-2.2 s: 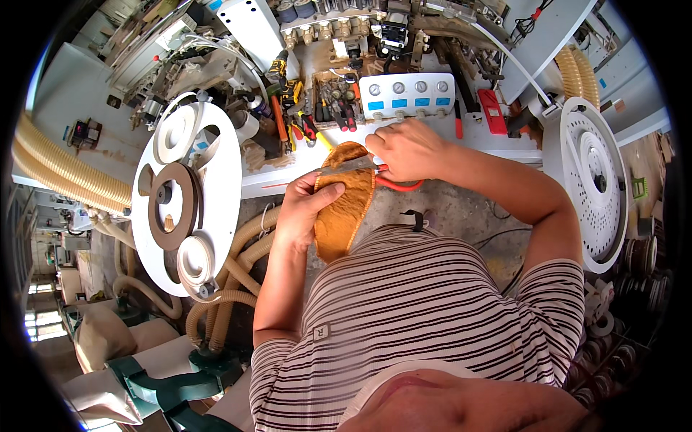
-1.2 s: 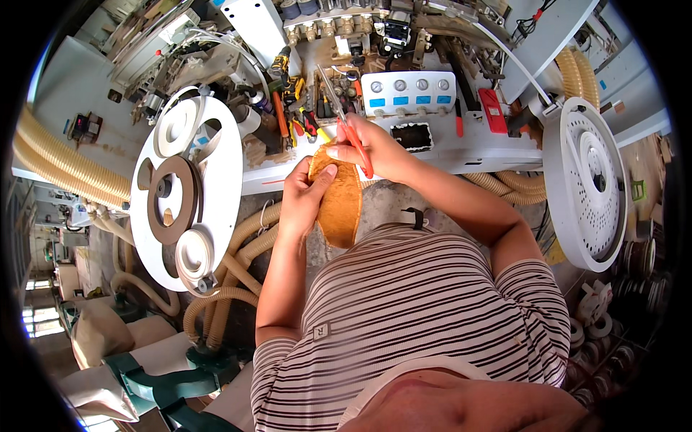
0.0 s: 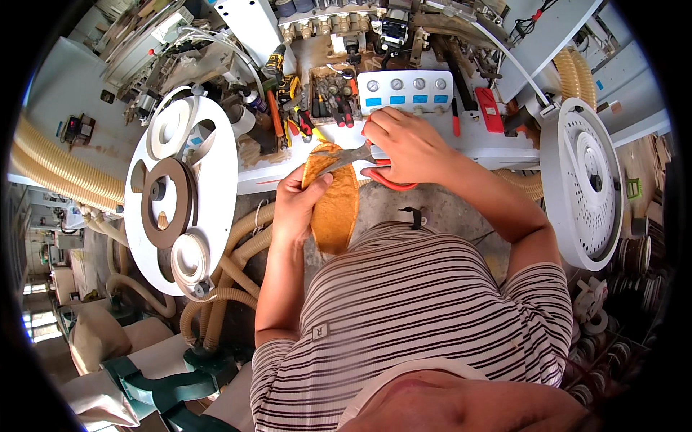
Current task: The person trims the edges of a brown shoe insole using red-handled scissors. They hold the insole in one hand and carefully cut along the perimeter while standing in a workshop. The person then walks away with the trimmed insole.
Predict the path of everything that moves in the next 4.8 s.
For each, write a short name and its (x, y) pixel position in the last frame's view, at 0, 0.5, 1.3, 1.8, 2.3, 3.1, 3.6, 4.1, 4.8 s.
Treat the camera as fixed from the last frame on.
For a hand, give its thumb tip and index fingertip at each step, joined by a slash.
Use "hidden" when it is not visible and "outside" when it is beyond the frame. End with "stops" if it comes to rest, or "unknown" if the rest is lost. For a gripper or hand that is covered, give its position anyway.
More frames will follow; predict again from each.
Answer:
brown shoe insole: (333, 200) (335, 200) (343, 202) (347, 205) (346, 207) (343, 203) (331, 204) (343, 202) (328, 198)
red-handled scissors: (367, 156) (372, 158) (373, 158) (373, 161) (370, 162) (364, 158) (361, 121) (360, 103) (359, 145)
left hand: (329, 177)/(332, 160) (332, 179)/(336, 161) (340, 181)/(344, 165) (346, 183)/(350, 169) (345, 185)/(348, 172) (341, 182)/(345, 170) (328, 182)/(331, 166) (324, 179)/(338, 175) (329, 196)/(325, 171)
right hand: (370, 170)/(375, 137) (375, 188)/(386, 142) (381, 193)/(388, 139) (381, 189)/(386, 141) (381, 181)/(383, 142) (372, 158)/(373, 138) (347, 161)/(358, 145) (331, 130)/(351, 132) (366, 159)/(367, 133)

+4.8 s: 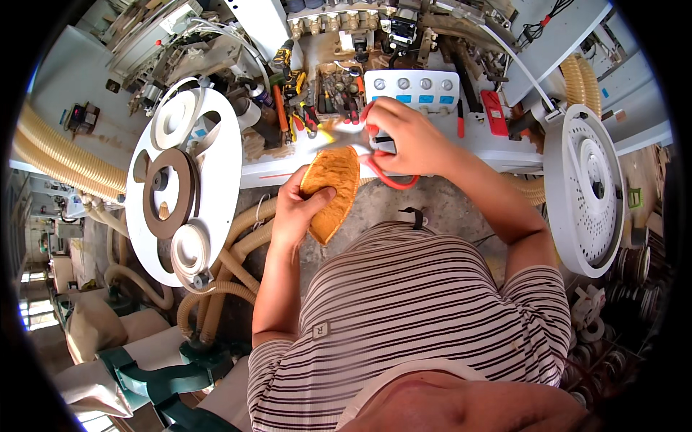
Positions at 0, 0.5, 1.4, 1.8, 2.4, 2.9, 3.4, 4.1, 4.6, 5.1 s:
brown shoe insole: (332, 192) (329, 199) (331, 205) (332, 205) (334, 203) (338, 198) (332, 178) (332, 181) (340, 184) (333, 186)
red-handled scissors: (365, 140) (361, 158) (366, 160) (362, 159) (365, 158) (367, 160) (366, 105) (340, 126) (341, 127) (358, 142)
left hand: (333, 190)/(330, 165) (331, 189)/(329, 166) (328, 198)/(332, 171) (330, 197)/(333, 172) (331, 194)/(334, 169) (332, 190)/(335, 167) (329, 167)/(330, 156) (309, 156)/(323, 152) (335, 171)/(332, 155) (325, 171)/(323, 164)
right hand: (372, 154)/(373, 128) (375, 165)/(370, 137) (376, 175)/(378, 141) (370, 171)/(366, 137) (376, 167)/(374, 136) (378, 162)/(377, 140) (349, 139)/(356, 133) (333, 163)/(338, 144) (327, 148)/(341, 141) (366, 157)/(369, 130)

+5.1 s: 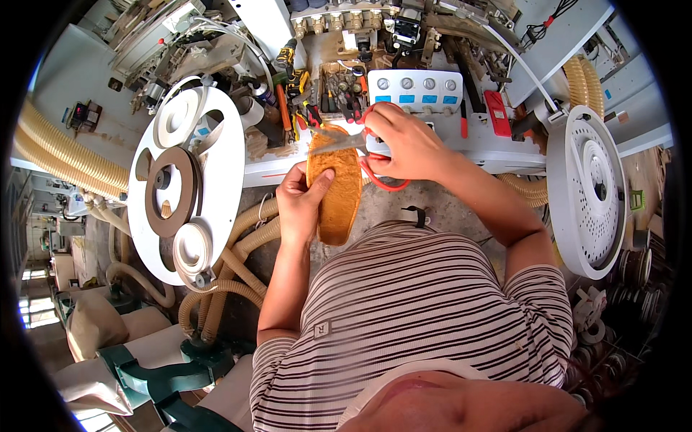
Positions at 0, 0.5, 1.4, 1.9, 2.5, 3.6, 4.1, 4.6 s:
brown shoe insole: (336, 186) (333, 195) (339, 202) (341, 202) stops
red-handled scissors: (362, 141) (364, 158) (371, 158) stops
left hand: (329, 171)/(327, 163) (330, 179)/(332, 165) (335, 186)/(340, 171) (338, 185)/(344, 171) stops
right hand: (370, 157)/(374, 129) (374, 172)/(375, 138) (374, 183)/(381, 140) (384, 182)/(389, 143) (388, 169)/(388, 143) (387, 166)/(384, 138) (392, 172)/(391, 145) (386, 174)/(378, 140)

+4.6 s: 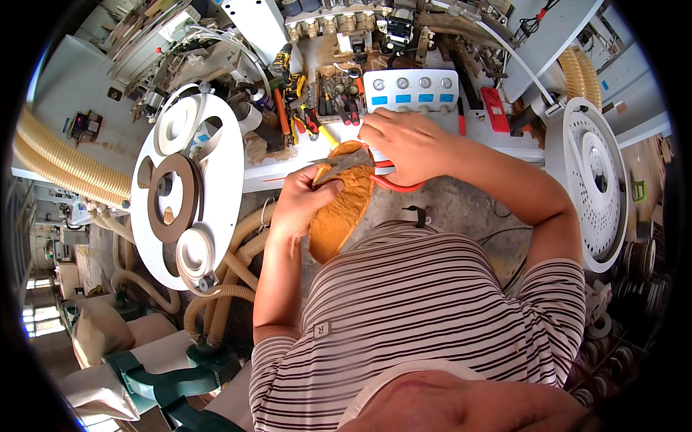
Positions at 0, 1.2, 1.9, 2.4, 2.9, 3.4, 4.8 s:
brown shoe insole: (342, 200) (345, 193) (352, 180) (356, 183) (365, 182) (371, 177) (383, 165)
red-handled scissors: (370, 158) (355, 121) (361, 121) (371, 126) (379, 126) (389, 133) (416, 145)
left hand: (337, 186)/(342, 171) (340, 177)/(345, 167) (335, 165)/(342, 170) (339, 162)/(347, 164) (357, 165)/(360, 154) (353, 154)/(362, 149) (368, 156)/(374, 141)
right hand: (382, 173)/(373, 140) (348, 160)/(355, 138) (343, 144)/(353, 136) (359, 155)/(358, 140) (367, 155)/(368, 140) (383, 155)/(392, 138) (418, 164)/(428, 134)

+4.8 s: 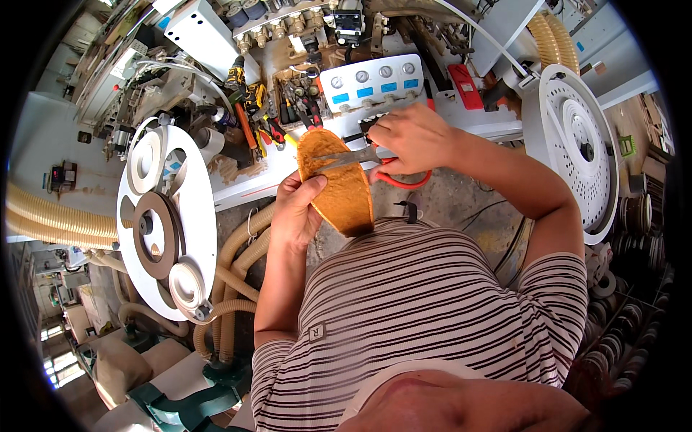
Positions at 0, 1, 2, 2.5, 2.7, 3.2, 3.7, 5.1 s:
red-handled scissors: (372, 154) (379, 154) (377, 151) (379, 155) (376, 154) (381, 101) (356, 115) (369, 138)
left hand: (321, 178)/(326, 160) (333, 184)/(339, 162) (337, 183)/(342, 159) (339, 187)/(343, 163) (337, 184)/(341, 161) (330, 183)/(334, 160) (332, 163)/(335, 153) (328, 151)/(336, 139)
right hand: (376, 175)/(383, 140) (389, 168)/(394, 139) (389, 171)/(390, 137) (396, 164)/(394, 141) (379, 176)/(386, 135) (363, 136)/(381, 132) (334, 147)/(351, 136) (381, 149)/(382, 125)

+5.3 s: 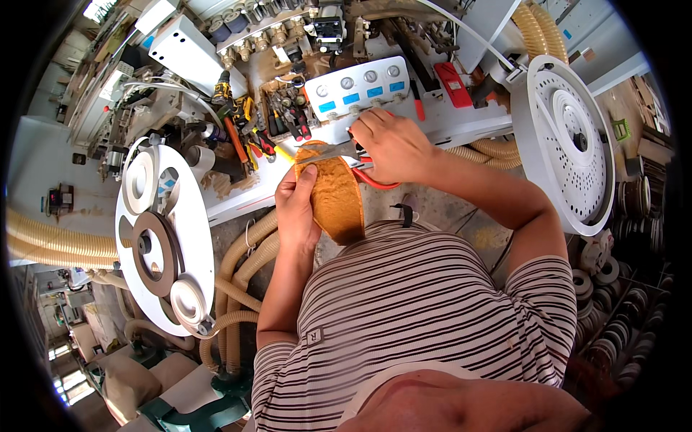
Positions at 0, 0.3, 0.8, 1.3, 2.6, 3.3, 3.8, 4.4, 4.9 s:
brown shoe insole: (333, 193) (334, 194) (337, 196) (334, 194) (315, 219) (293, 214) (298, 274) (325, 247) (339, 186)
red-handled scissors: (351, 149) (353, 149) (358, 152) (355, 155) (325, 176) (299, 169) (434, 140) (441, 115) (435, 104)
left hand: (311, 167)/(320, 156) (313, 168)/(321, 156) (317, 168)/(325, 156) (315, 169)/(323, 156) (301, 200)/(305, 181) (257, 190)/(265, 183) (241, 237)/(260, 251) (289, 223)/(297, 221) (322, 181)/(320, 170)
right hand: (364, 160)/(364, 137) (364, 153)/(363, 134) (371, 157)/(370, 137) (364, 169)/(370, 144) (340, 171)/(338, 148) (318, 175)/(318, 167) (436, 145)/(442, 145) (438, 115)/(443, 112) (341, 186)/(336, 179)

